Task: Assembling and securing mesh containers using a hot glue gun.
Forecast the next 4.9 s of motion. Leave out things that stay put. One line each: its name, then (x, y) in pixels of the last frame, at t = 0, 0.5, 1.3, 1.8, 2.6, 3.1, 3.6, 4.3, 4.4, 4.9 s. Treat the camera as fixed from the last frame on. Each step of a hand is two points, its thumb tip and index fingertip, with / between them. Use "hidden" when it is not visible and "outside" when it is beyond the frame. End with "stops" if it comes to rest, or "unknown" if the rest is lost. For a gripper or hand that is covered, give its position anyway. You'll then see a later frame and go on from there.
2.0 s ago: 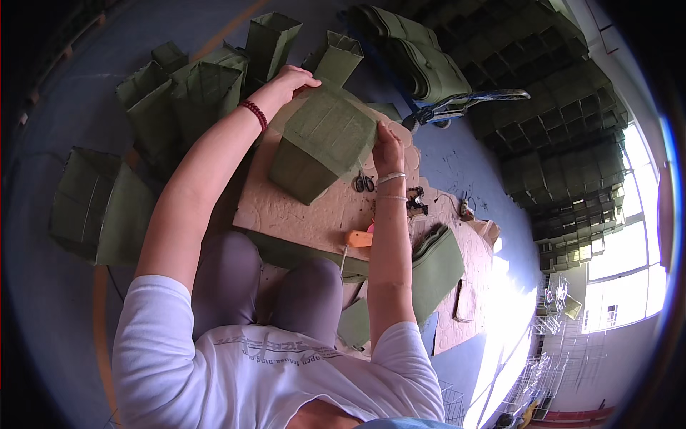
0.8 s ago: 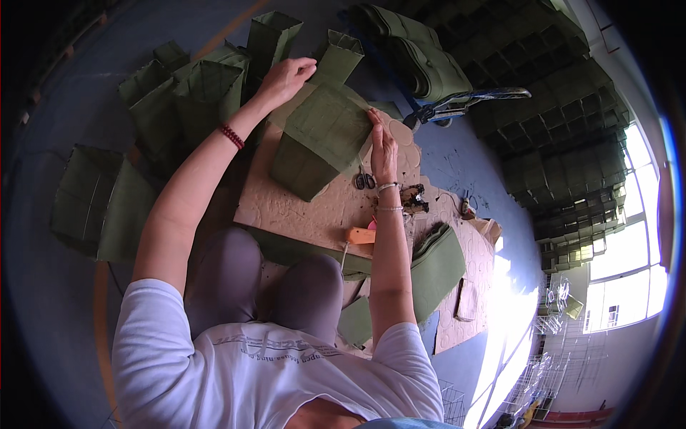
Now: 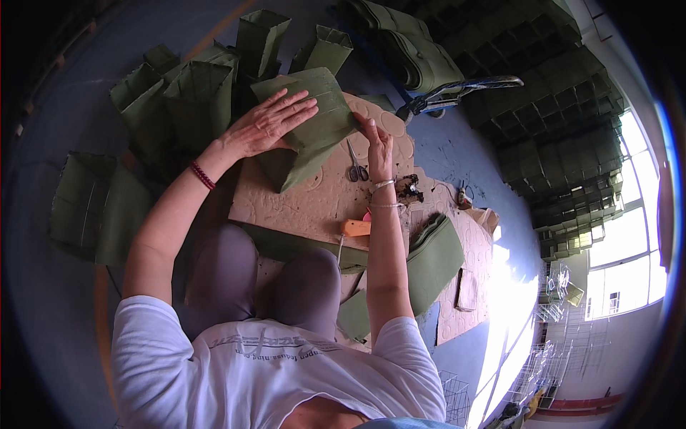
square green mesh sheet: (307, 109) (306, 106) (310, 104) (311, 101) stops
left hand: (287, 147)/(317, 107) (295, 142)/(311, 123) (289, 138)/(297, 121) (295, 141)/(300, 120) (321, 148)/(331, 119) (322, 150)/(329, 120) (315, 114)/(304, 82) (322, 123)/(316, 93) stops
right hand: (373, 119)/(357, 115) (367, 129)/(355, 123) (356, 127)/(368, 109) (359, 110)/(353, 113) (348, 87)/(343, 93) (327, 101)/(338, 82) (330, 102)/(341, 87) (348, 98)/(347, 88) (366, 102)/(362, 93) (358, 240)/(361, 244)

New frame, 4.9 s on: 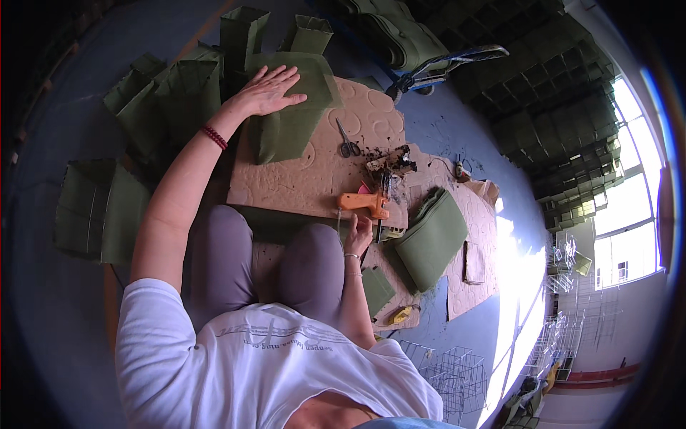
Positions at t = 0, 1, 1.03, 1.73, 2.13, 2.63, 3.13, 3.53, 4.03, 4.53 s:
orange hot glue gun: (376, 201) (376, 201) (376, 201) (378, 197) (394, 189) (317, 158) (307, 158) (309, 157) (319, 157) (311, 157)
right hand: (356, 215)/(359, 219) (358, 211)/(355, 228) (358, 210)/(354, 225) (370, 193)/(367, 190) (371, 192)/(382, 178) (299, 181)/(300, 171) (291, 178)/(290, 173) (289, 179)/(291, 167) (296, 177)/(299, 167) (292, 177)/(293, 171)

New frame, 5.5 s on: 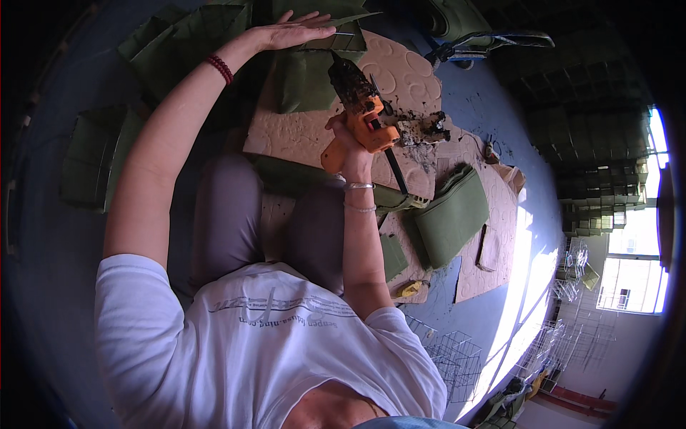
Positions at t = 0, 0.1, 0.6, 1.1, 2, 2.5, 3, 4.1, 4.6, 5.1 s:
orange hot glue gun: (362, 110) (366, 110) (372, 112) (380, 114) (383, 114) (371, 111) (353, 109) (387, 113) (402, 128) (388, 117)
right hand: (336, 125)/(340, 119) (340, 125)/(343, 117) (345, 125)/(349, 117) (353, 121)/(358, 116) (354, 123)/(361, 115) (344, 125)/(349, 116) (326, 129)/(330, 118) (358, 120)/(362, 116) (372, 129)/(376, 126) (365, 126)/(367, 114)

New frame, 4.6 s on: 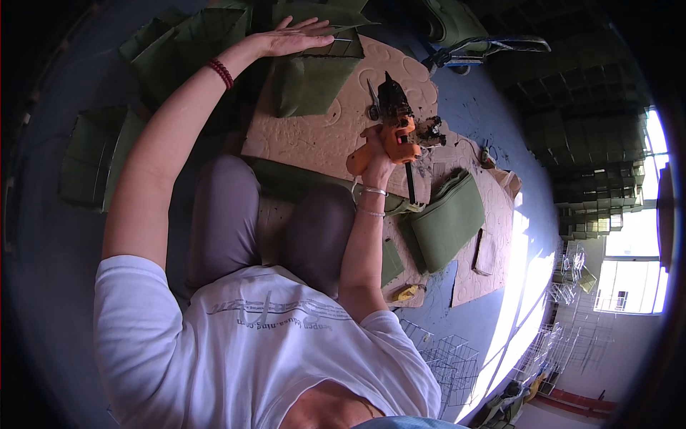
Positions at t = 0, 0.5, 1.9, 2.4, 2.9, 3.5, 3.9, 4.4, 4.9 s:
orange hot glue gun: (398, 131) (384, 120) (393, 155) (382, 160) (382, 160) (385, 155) (390, 157) (409, 186) (307, 102)
right hand: (369, 133)/(373, 130) (362, 130)/(363, 118) (383, 157)/(403, 146) (378, 57)/(370, 65) (384, 125)/(391, 133) (383, 178)/(399, 167) (386, 170)/(403, 161) (449, 179)/(434, 162) (403, 120)/(398, 110)

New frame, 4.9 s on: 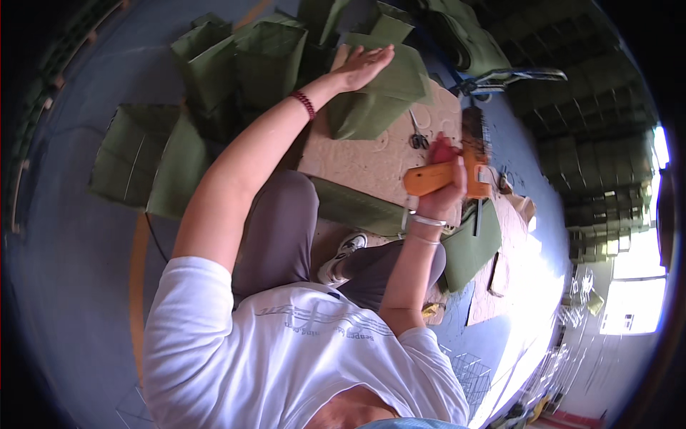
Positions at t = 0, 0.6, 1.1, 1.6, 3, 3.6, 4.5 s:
orange hot glue gun: (467, 166) (378, 153) (393, 146) (432, 148) (441, 146) (484, 169) (457, 189)
right hand: (460, 160)/(456, 151) (378, 158)/(373, 152) (391, 156)/(384, 151) (409, 155)/(402, 150) (405, 152)/(399, 148) (464, 156)/(458, 150) (444, 199)/(450, 193)

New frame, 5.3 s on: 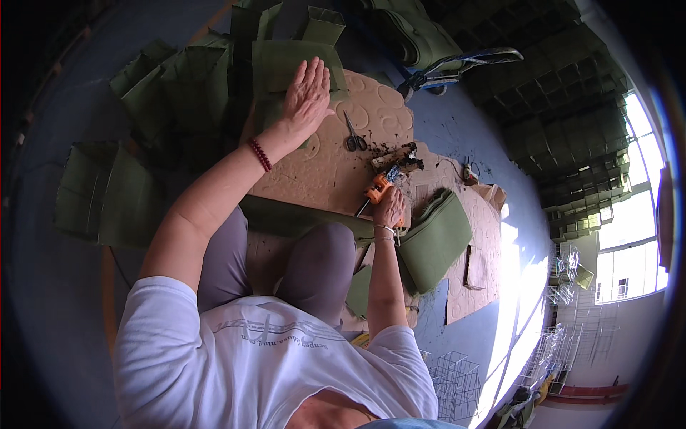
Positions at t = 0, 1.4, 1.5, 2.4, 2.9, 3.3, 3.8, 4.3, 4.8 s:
green mesh container with wire frame: (287, 109) (306, 140) (306, 140) (296, 137) (291, 120) stops
square green mesh sheet: (297, 70) (322, 115) (322, 115) (306, 101) (305, 94) (310, 87) (310, 74) (314, 68) (315, 66)
orange hot glue gun: (383, 186) (382, 187) (381, 187) (444, 180) (405, 197) (325, 213) (281, 175) (276, 170) (274, 168)
left hand: (336, 108)/(323, 68) (366, 157)/(367, 120) (362, 152)/(366, 120) (324, 127)/(342, 109) (297, 124)/(314, 113) (281, 111)/(297, 100) (277, 91)/(288, 70) (277, 83)/(283, 61) (278, 83)/(283, 59)
right hand: (385, 196)/(390, 190) (384, 199)/(389, 193) (383, 199)/(389, 192) (428, 178)/(425, 176) (394, 199)/(392, 182) (308, 218)/(307, 205) (259, 181)/(260, 173) (252, 175)/(255, 168) (251, 172)/(251, 168)

